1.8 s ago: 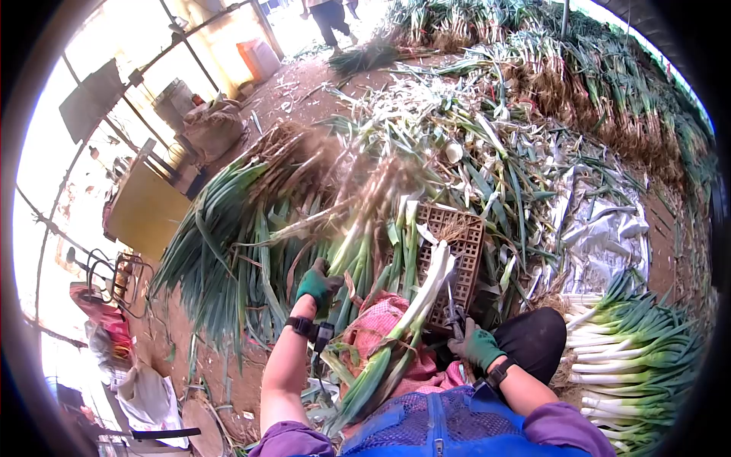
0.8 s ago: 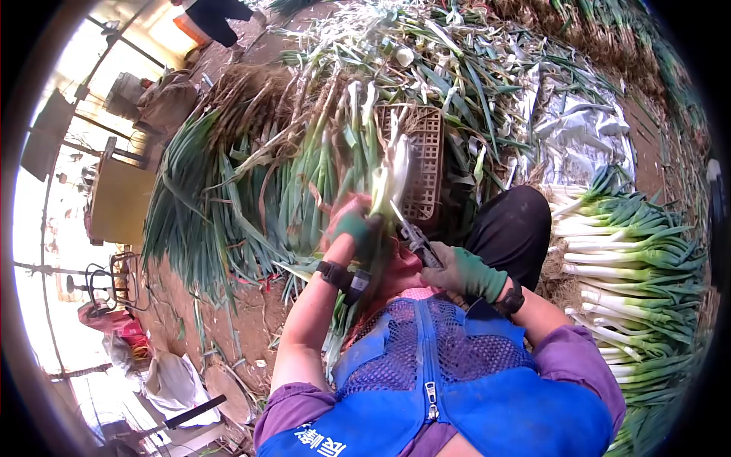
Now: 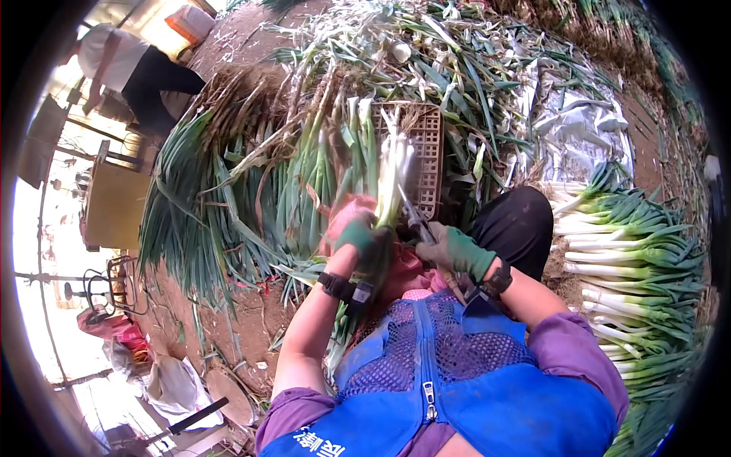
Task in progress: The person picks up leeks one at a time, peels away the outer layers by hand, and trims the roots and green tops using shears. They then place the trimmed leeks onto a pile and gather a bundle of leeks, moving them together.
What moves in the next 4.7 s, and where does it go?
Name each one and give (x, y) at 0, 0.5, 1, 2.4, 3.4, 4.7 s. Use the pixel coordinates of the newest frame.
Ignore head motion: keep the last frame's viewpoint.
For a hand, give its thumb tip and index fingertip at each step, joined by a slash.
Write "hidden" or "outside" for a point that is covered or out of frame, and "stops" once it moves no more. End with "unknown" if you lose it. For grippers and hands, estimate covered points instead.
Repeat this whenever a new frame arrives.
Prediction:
metal trimming tool with hose: (419, 225) (409, 188) (414, 183) (428, 189) (418, 213) (419, 178)
left hand: (385, 229)/(376, 225) (393, 252)/(383, 243) (390, 244)/(381, 250) (316, 182)/(313, 174) (386, 217)/(376, 212) (373, 218)/(376, 198)
right hand: (419, 245)/(426, 236) (407, 204)/(420, 198) (416, 204)/(428, 194) (425, 209)/(435, 203) (421, 241)/(430, 240) (416, 201)/(425, 201)

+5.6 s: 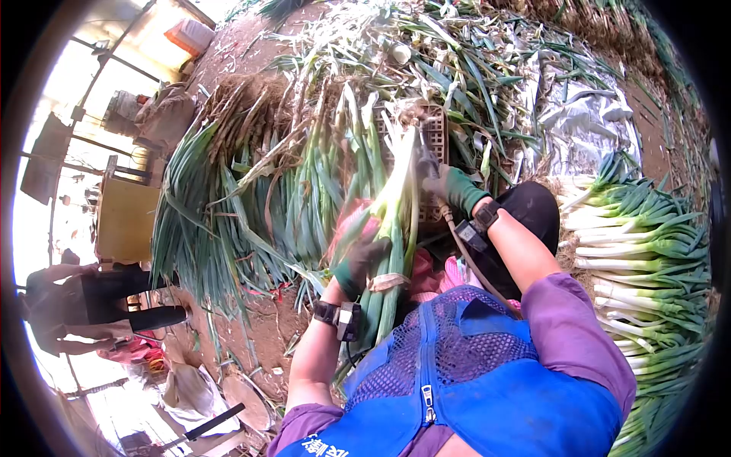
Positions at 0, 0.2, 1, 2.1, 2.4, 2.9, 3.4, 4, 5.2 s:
metal trimming tool with hose: (429, 167) (427, 172) (418, 184) (429, 195) (424, 191) (426, 194) (427, 196) (428, 197) (411, 215)
small bunch of unpeeled leeks: hidden hidden hidden (314, 160) (311, 156) (311, 159) (333, 169) (332, 168) (329, 176)
left hand: (387, 241)/(389, 222) (393, 242)/(394, 227) (359, 225)/(376, 210) (347, 190)/(343, 193) (309, 186)/(290, 182) (313, 184)/(306, 184) (345, 200)/(331, 186) (354, 190)/(342, 187) (384, 208)/(379, 205)
right hand: (424, 185)/(437, 181) (427, 190)/(440, 185) (421, 205)/(427, 203) (427, 214)/(442, 202) (422, 209)/(434, 195) (423, 211)/(435, 196) (427, 215)/(439, 201) (425, 215)/(437, 204) (415, 235)/(419, 237)

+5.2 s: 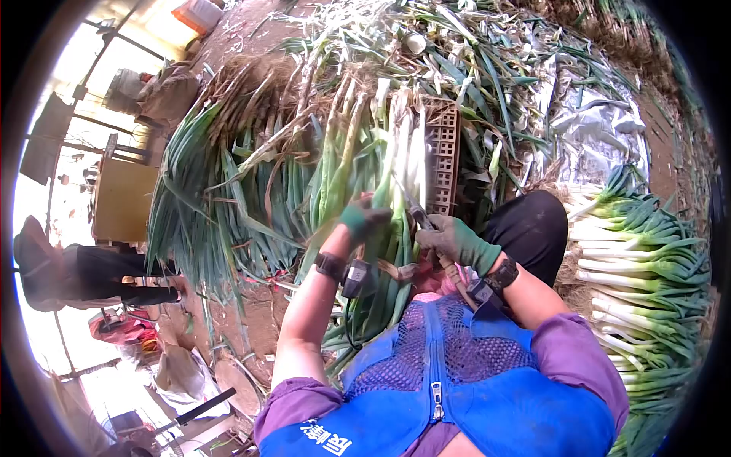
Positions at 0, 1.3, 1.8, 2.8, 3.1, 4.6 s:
metal trimming tool with hose: (419, 217) (404, 145) (423, 192) hidden hidden hidden
bundle of peeled leeks: (400, 223) (390, 215) (394, 219) (388, 218) (367, 215) (376, 187)
left hand: (391, 206)/(385, 202) (385, 225)/(380, 224) (375, 213)/(369, 221) (377, 207)/(387, 201) (355, 210)/(355, 197) (388, 220)/(382, 191)
right hand: (422, 239)/(425, 240) (401, 156)/(409, 166) (430, 216)/(435, 212) (417, 199)/(404, 204) (442, 188)/(430, 195) (401, 187)/(387, 193)

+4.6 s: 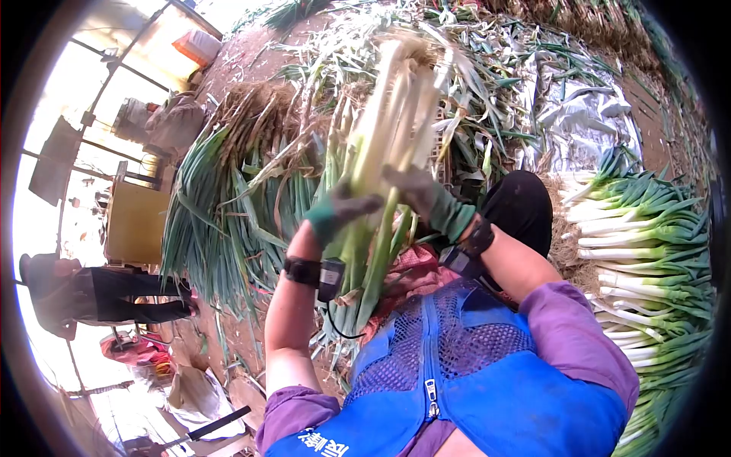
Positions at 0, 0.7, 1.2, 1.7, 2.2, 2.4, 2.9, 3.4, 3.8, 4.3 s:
bundle of peeled leeks: (375, 189) (369, 202) (362, 197) (332, 209) (351, 222) (344, 240) (383, 209) (387, 211) (390, 223) (395, 222)
peeled outer leek layers: hidden hidden hidden (385, 154) (440, 171) (534, 71) (443, 183) (443, 183) (478, 157) (438, 193)
left hand: (380, 198)/(375, 178) (374, 217)/(377, 197) (359, 206)/(369, 184) (352, 244)/(360, 202) (361, 267)/(369, 231) (353, 270)/(354, 249) (396, 230)/(368, 215) (400, 233)/(371, 210) (402, 249)/(380, 227) (406, 246)/(387, 228)
right hand: (388, 167)/(379, 179) (391, 188)/(381, 186) (361, 212)/(384, 205) (448, 56)/(430, 44) (427, 122)/(411, 108) (550, 9)/(540, 2) (397, 153)/(400, 145) (418, 146)/(429, 138) (455, 124)/(447, 121) (416, 152)/(407, 150)

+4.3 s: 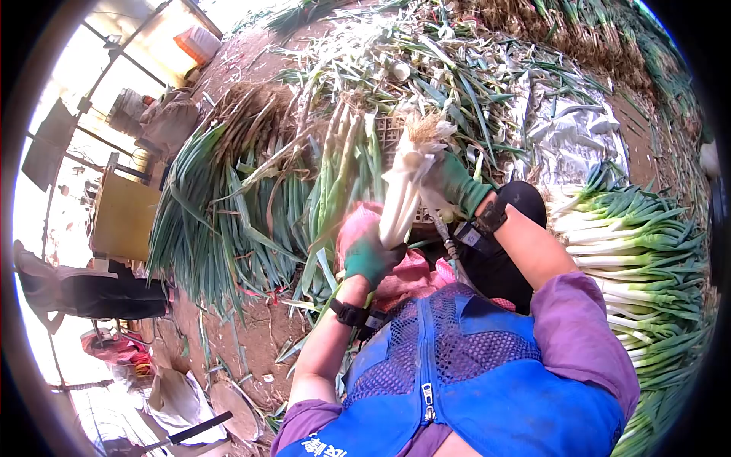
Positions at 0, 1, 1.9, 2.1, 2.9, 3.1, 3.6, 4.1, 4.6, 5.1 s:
bundle of peeled leeks: (394, 223) (398, 233) (215, 259) (164, 275) (113, 299) (126, 299) (139, 273) (156, 236) (135, 276) (142, 271)
peeled outer leek layers: (436, 197) (512, 130) (569, 170) (560, 223) hidden hidden hidden hidden hidden hidden
left hand: (404, 246)/(385, 229) (402, 255)/(385, 236) (205, 236)/(202, 229) (121, 247)/(118, 241) unknown
right hand: (417, 156)/(408, 154) (518, 104)/(512, 97) (598, 153)/(593, 149) (584, 198)/(581, 193) (265, 258)/(245, 229) (307, 171)/(301, 173) (430, 141)/(430, 141) (287, 255)/(285, 242) (430, 212)/(432, 210) (299, 235)/(297, 236)

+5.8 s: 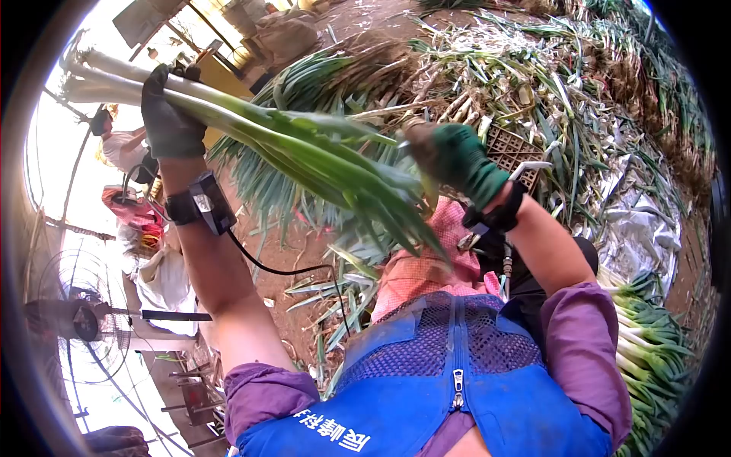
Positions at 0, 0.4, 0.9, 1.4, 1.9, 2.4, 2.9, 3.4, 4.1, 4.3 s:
bundle of peeled leeks: (246, 128) (196, 156) (266, 127) (277, 103) (239, 134) (477, 236) (624, 256) (633, 440) (613, 429) (617, 398)
left hand: (160, 72)/(170, 68) (168, 103)/(171, 103) (238, 41)/(238, 44) (244, 31)/(242, 36) (233, 62)/(232, 59) (497, 254)/(510, 234) (545, 208)/(557, 167) (535, 222)/(541, 206) (490, 243)/(487, 242) (477, 257)/(491, 251)
right hand: (409, 141)/(415, 140) (508, 262)/(499, 266) (401, 162)/(398, 140) (400, 188)/(397, 186) (445, 204)/(429, 170) (505, 203)/(504, 194) (655, 294)/(660, 275) (622, 433)/(617, 439) (604, 415)/(595, 429) (601, 407)/(599, 418)

